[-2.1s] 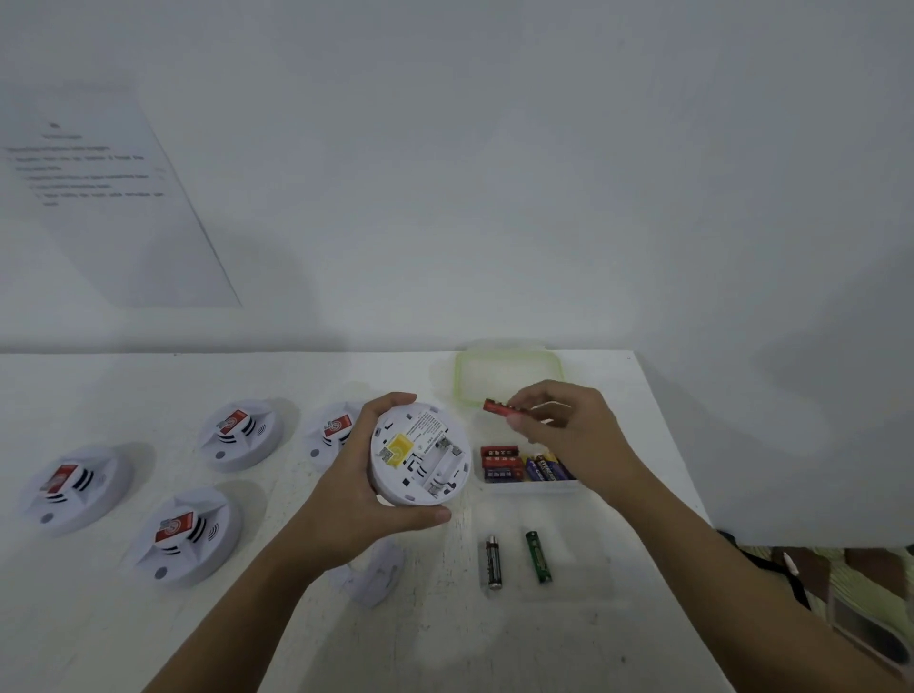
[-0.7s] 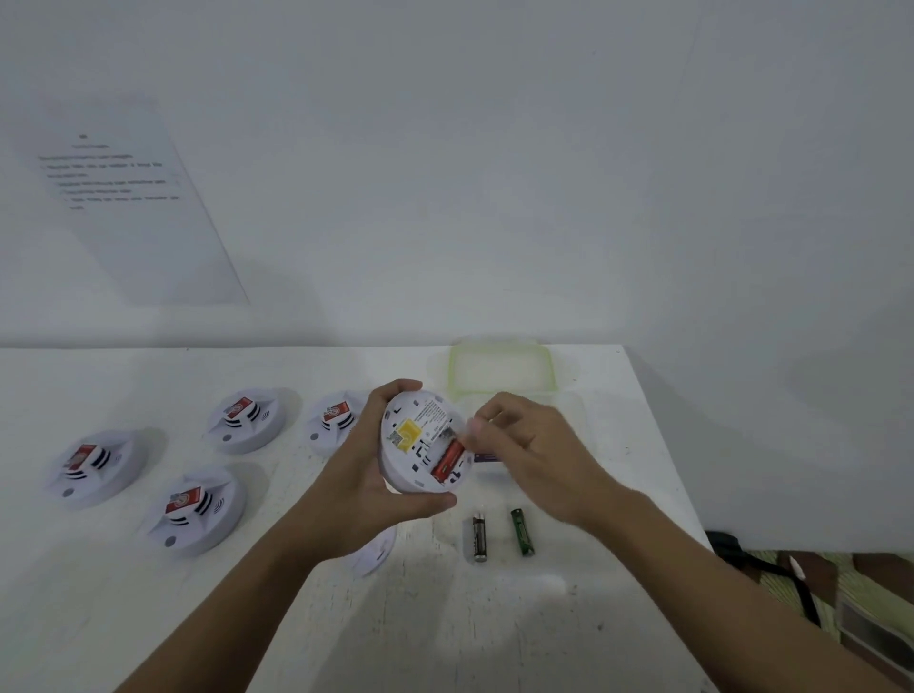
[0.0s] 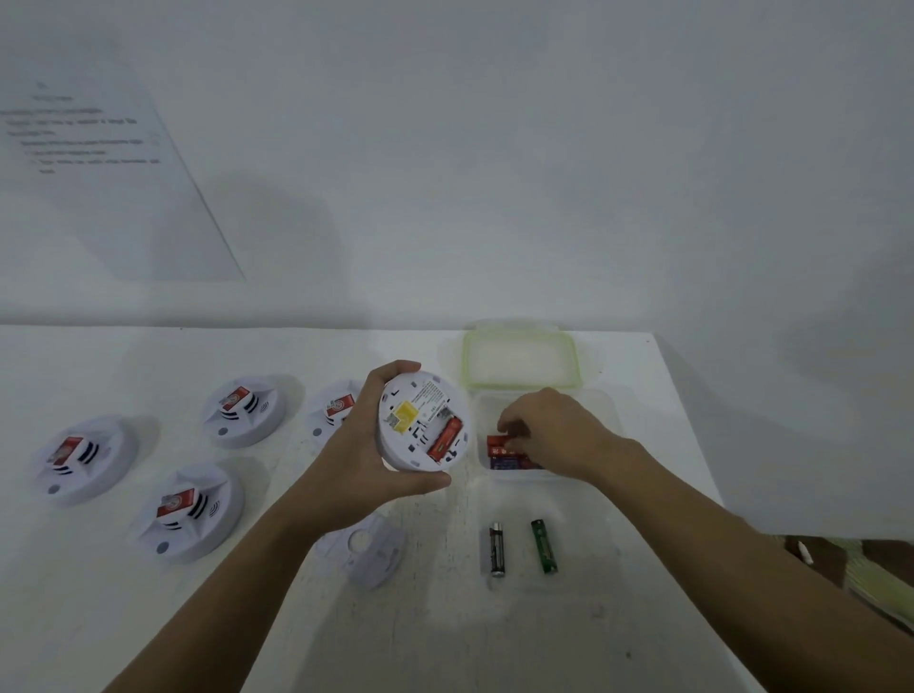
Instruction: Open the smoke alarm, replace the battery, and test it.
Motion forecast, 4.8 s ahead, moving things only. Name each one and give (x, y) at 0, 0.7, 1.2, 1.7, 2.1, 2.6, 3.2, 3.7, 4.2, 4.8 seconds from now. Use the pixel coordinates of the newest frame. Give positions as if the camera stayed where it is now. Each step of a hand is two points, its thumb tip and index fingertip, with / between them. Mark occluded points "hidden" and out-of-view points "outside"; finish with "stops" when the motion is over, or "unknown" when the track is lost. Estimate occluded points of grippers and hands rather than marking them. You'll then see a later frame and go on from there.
white round smoke alarm: (424, 423) (436, 441) (457, 455) (460, 452) (457, 458) (428, 498) (239, 531) (201, 511) (197, 504) (251, 521)
white plastic back plate: (364, 549) (364, 549) (364, 549) (364, 549) (364, 549) (364, 549) (364, 549) (350, 537) (345, 488) (370, 456)
red AA battery: (444, 439) (459, 458) (484, 487) (483, 487) (483, 487) (458, 524) (276, 547) (234, 529) (227, 521) (279, 543)
red AA battery: (501, 442) (512, 409) (480, 476) (481, 469) (475, 471) (444, 518) (253, 542) (209, 522) (200, 515) (256, 537)
left hand: (451, 478)/(421, 372) (469, 501)/(431, 383) (494, 522)/(466, 403) (490, 524)/(470, 395) (486, 536)/(464, 398) (456, 585)/(426, 427) (283, 610)/(238, 459) (229, 586)/(204, 442) (229, 576)/(200, 433) (281, 596)/(258, 458)
right hand: (509, 438)/(500, 423) (520, 413)/(527, 391) (491, 474)/(483, 462) (472, 478)/(482, 421) (462, 486)/(486, 421) (450, 486)/(475, 465) (380, 497)/(379, 501) (325, 579)/(363, 528) (316, 523)/(356, 489) (358, 458)/(369, 432)

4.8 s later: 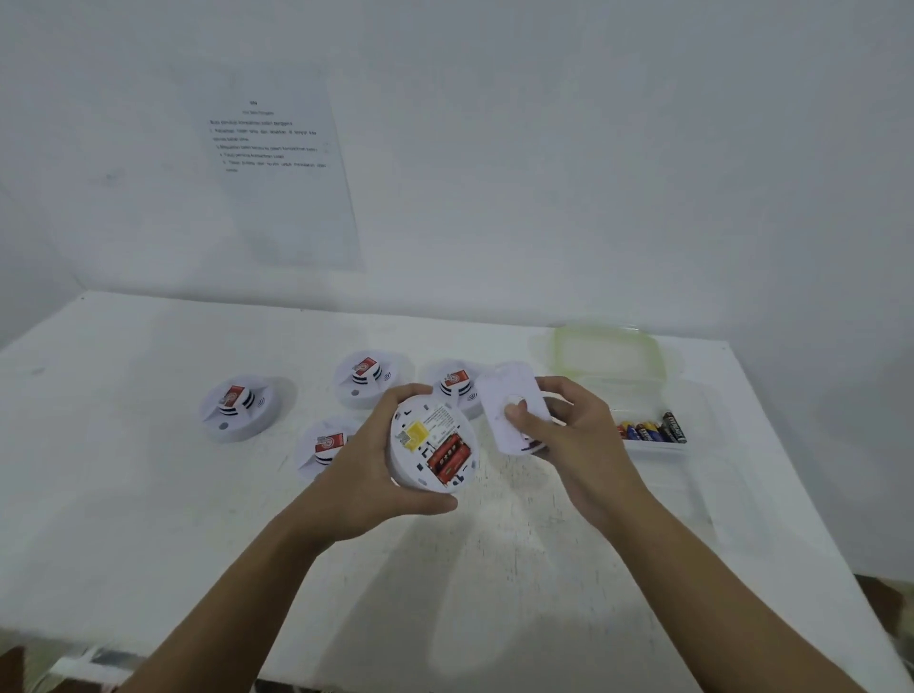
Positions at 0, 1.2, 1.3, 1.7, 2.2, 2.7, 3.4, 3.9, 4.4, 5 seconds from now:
white round smoke alarm: (433, 444) (447, 412) (448, 411) (450, 403) (448, 407) (452, 421) (467, 412) (460, 411) (468, 421) (445, 406)
white plastic back plate: (513, 409) (458, 410) (458, 409) (460, 402) (457, 404) (461, 421) (476, 410) (474, 410) hidden hidden
left hand: (456, 504)/(437, 396) (460, 461)/(452, 371) (472, 464)/(459, 368) (490, 460)/(455, 364) (476, 458)/(454, 361) (482, 477)/(478, 372) (503, 466)/(490, 371) (499, 465)/(480, 366) (510, 474)/(490, 376) (451, 454)/(421, 365)
right hand: (511, 405)/(517, 387) (440, 432)/(445, 386) (442, 431)/(456, 373) (447, 428)/(463, 374) (455, 433)/(469, 375) (448, 436)/(465, 386) (459, 400)/(481, 386) (462, 399)/(477, 375) (467, 378)/(454, 374) (486, 395)/(472, 366)

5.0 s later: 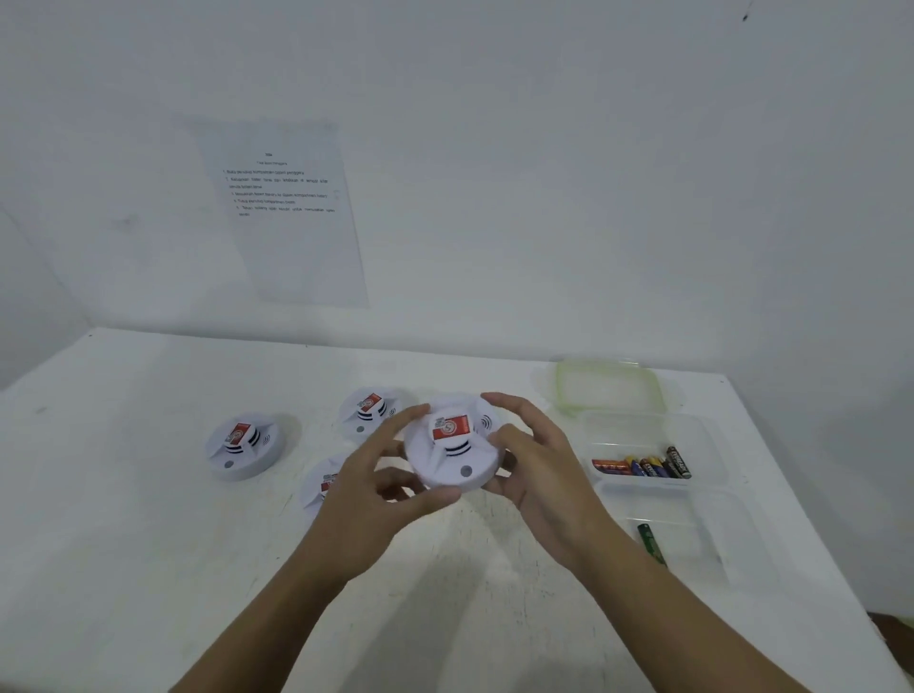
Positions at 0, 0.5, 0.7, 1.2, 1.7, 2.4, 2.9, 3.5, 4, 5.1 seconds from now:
white round smoke alarm: (454, 444) (442, 491) (441, 499) (453, 507) (457, 510) (457, 503) (458, 499) (459, 499) (457, 504) (460, 510)
left hand: (461, 494)/(431, 404) (443, 529)/(425, 455) (436, 534)/(427, 465) (452, 542)/(442, 477) (456, 544)/(446, 480) (455, 537)/(447, 472) (456, 530)/(446, 466) (457, 533)/(448, 467) (447, 523)/(446, 472) (453, 534)/(450, 478)
right hand: (493, 433)/(480, 404) (474, 497)/(464, 450) (471, 515)/(459, 463) (471, 542)/(468, 480) (470, 536)/(474, 482) (470, 530)/(471, 472) (470, 529)/(470, 471) (471, 528)/(471, 471) (470, 528)/(474, 472) (471, 533)/(471, 479)

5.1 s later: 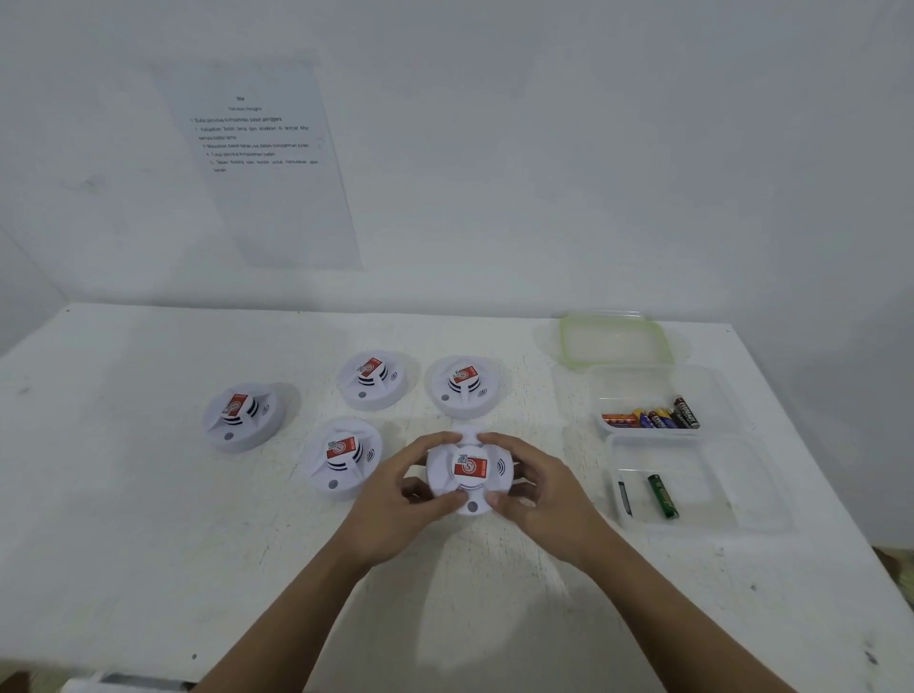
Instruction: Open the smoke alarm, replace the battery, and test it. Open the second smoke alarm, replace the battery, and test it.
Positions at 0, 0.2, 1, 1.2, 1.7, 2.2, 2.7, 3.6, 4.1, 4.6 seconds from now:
white round smoke alarm: (464, 386) (464, 386) (464, 386) (464, 386) (464, 386) (469, 384) (478, 339) (532, 429) (530, 445) (506, 434)
left hand: (465, 494)/(459, 439) (465, 494)/(459, 442) (464, 481)/(463, 437) (464, 482)/(459, 439) (445, 430)/(456, 390) (481, 413)/(473, 355) (488, 345)/(494, 307) (546, 504)/(514, 376) (555, 513)/(518, 395) (537, 492)/(513, 382)
right hand: (482, 492)/(481, 439) (482, 490)/(482, 438) (479, 484)/(481, 437) (479, 484)/(478, 439) (500, 409)/(499, 393) (487, 378)/(497, 397) (513, 337)/(504, 319) (539, 429)/(543, 382) (540, 440)/(556, 404) (502, 429)/(526, 399)

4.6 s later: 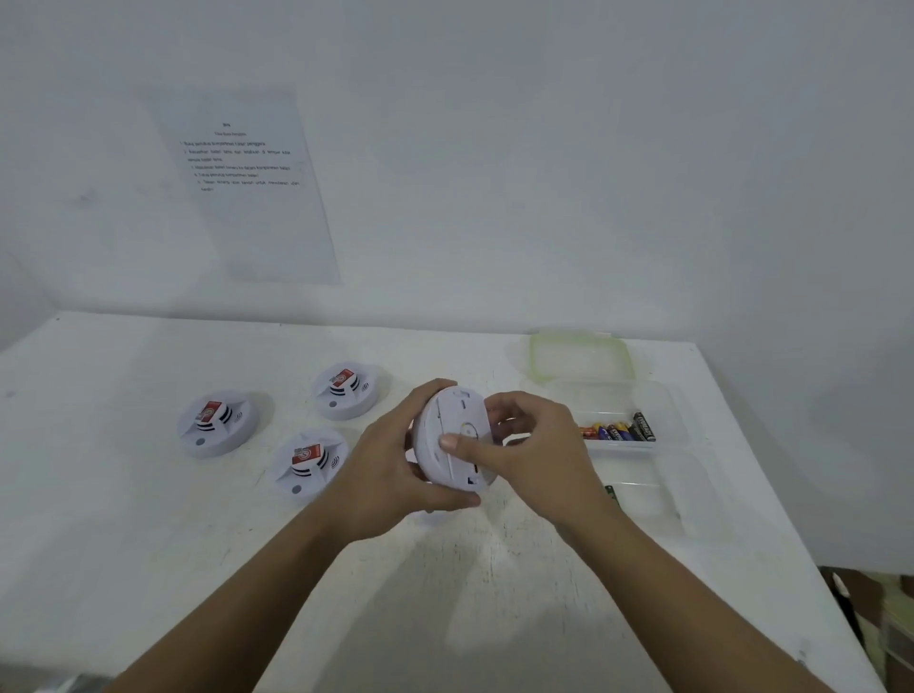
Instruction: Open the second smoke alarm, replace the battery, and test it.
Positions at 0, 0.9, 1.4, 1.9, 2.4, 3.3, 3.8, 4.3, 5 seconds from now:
white round smoke alarm: (451, 440) (462, 420) (446, 453) (413, 468) (420, 488) (529, 444) (571, 425) (585, 423) (581, 430)
white plastic back plate: (466, 436) (475, 416) (483, 444) (501, 492) (489, 546) (507, 557) stops
red AA battery: hidden hidden hidden (425, 489) (433, 516) (549, 477) (598, 446) (609, 444) (596, 455)
blue and yellow AA battery: hidden hidden hidden (422, 474) (428, 500) (542, 456) (582, 436) (594, 435) (589, 441)
left hand: (479, 496)/(461, 391) (487, 470)/(470, 367) (473, 507)/(459, 408) (434, 521)/(411, 419) (436, 552)/(416, 444) (561, 506)/(526, 402) (601, 479)/(572, 384) (602, 475)/(586, 385) (601, 486)/(578, 387)
right hand: (445, 435)/(474, 408) (450, 414)/(469, 383) (462, 456)/(472, 438) (513, 472)/(487, 477) (502, 512)/(482, 500) (552, 457)/(564, 460) (581, 459)/(592, 443) (593, 454)/(604, 437) (595, 437)/(601, 449)

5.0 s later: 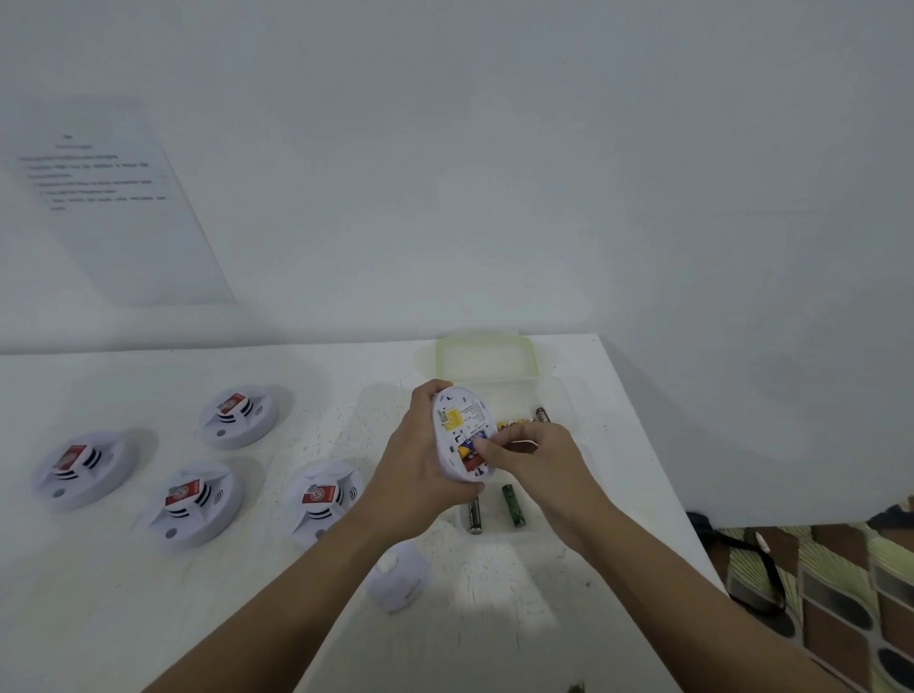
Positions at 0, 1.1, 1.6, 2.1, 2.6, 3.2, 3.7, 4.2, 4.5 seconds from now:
white round smoke alarm: (464, 434) (424, 454) (436, 442) (452, 444) (463, 450) (462, 441) (441, 446) (425, 458) (419, 453)
red AA battery: (476, 459) (493, 511) stops
blue and yellow AA battery: (471, 444) (431, 463) (448, 451) (463, 452) (474, 462) (477, 473) (515, 468) (504, 507) (498, 510)
left hand: (485, 488)/(458, 391) (457, 508)/(414, 414) (482, 491)/(426, 400) (487, 493)/(442, 405) (484, 498)/(460, 412) (489, 497)/(464, 404) (471, 503)/(440, 401) (452, 520)/(421, 413) (447, 514)/(415, 411)
right hand: (478, 440)/(487, 451) (492, 475)/(488, 478) (443, 461)/(462, 440) (452, 467)/(477, 444) (465, 469)/(472, 454) (483, 472)/(464, 457) (521, 444)/(523, 438) (496, 479)/(500, 481) (490, 466)/(496, 475)

